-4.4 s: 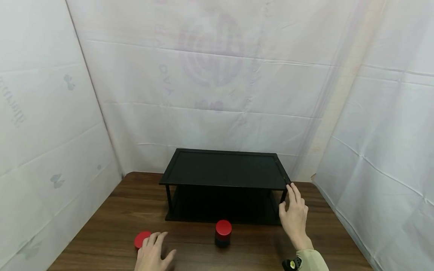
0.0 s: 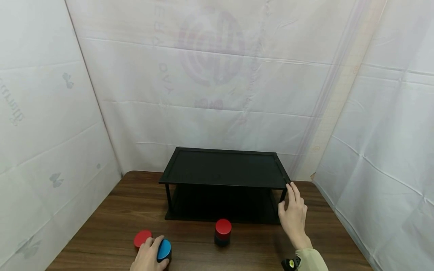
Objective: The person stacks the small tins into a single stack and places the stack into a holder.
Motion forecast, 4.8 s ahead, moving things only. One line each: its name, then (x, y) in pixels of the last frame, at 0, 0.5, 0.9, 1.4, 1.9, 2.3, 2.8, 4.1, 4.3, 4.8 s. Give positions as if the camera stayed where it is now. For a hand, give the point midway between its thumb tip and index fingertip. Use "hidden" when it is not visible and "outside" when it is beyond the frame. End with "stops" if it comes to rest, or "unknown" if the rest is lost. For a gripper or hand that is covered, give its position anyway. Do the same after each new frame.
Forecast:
small round blue tin: (163, 251) (165, 248) (168, 246) (174, 241) (179, 237) (182, 235) (187, 233) (200, 227) (202, 225) (204, 223)
left hand: (161, 253) (162, 250) (166, 247) (172, 241) (176, 237) (180, 235) (184, 234) (197, 226) (199, 224) (202, 222)

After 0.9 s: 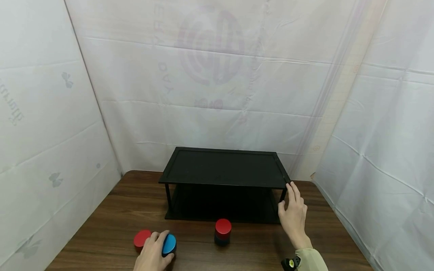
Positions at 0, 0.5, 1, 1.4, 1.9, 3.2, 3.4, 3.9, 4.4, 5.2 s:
small round blue tin: (168, 245) (174, 241) (179, 237) (182, 235) (187, 233) (199, 226) (201, 225) (204, 223) (209, 221) (217, 219)
left hand: (166, 247) (171, 241) (176, 237) (179, 235) (184, 233) (197, 226) (199, 224) (202, 222) (206, 220) (214, 218)

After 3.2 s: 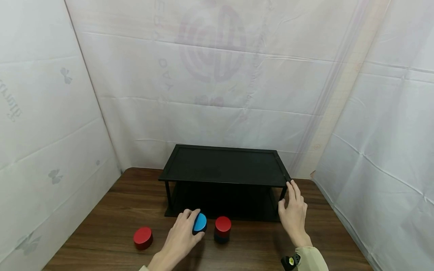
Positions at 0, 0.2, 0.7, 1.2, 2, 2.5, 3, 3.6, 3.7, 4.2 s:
small round blue tin: (199, 224) (201, 223) (204, 221) (209, 219) (217, 217) (222, 217) (224, 218) stops
left hand: (197, 224) (199, 222) (202, 220) (206, 218) (214, 216) (218, 216) (220, 217) stops

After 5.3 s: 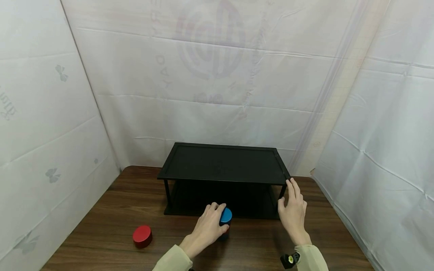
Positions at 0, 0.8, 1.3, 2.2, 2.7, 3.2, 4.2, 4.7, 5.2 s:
left hand: (222, 216) (222, 215) (218, 216) (211, 219) (206, 221) (199, 222) (189, 221) (184, 220) (177, 220)

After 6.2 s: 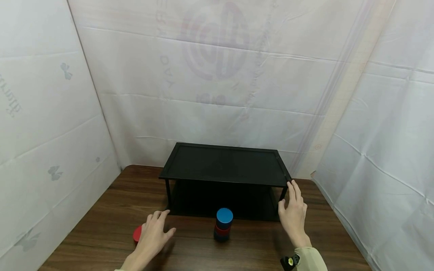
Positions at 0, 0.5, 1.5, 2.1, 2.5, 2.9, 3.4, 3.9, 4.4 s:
left hand: (166, 222) (161, 224) (150, 227) (143, 233) (138, 236) (135, 238) (136, 238) stops

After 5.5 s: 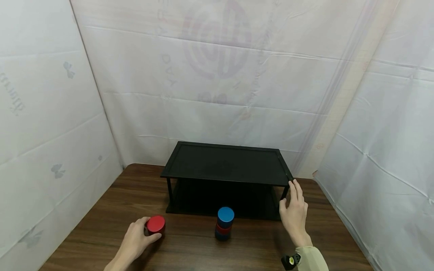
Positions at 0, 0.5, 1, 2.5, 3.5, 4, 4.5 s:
small round red tin: (156, 226) (159, 223) (162, 221) (172, 215) (179, 211) (181, 210) (186, 208)
left hand: (149, 229) (152, 227) (156, 225) (165, 219) (172, 215) (175, 213) (181, 212)

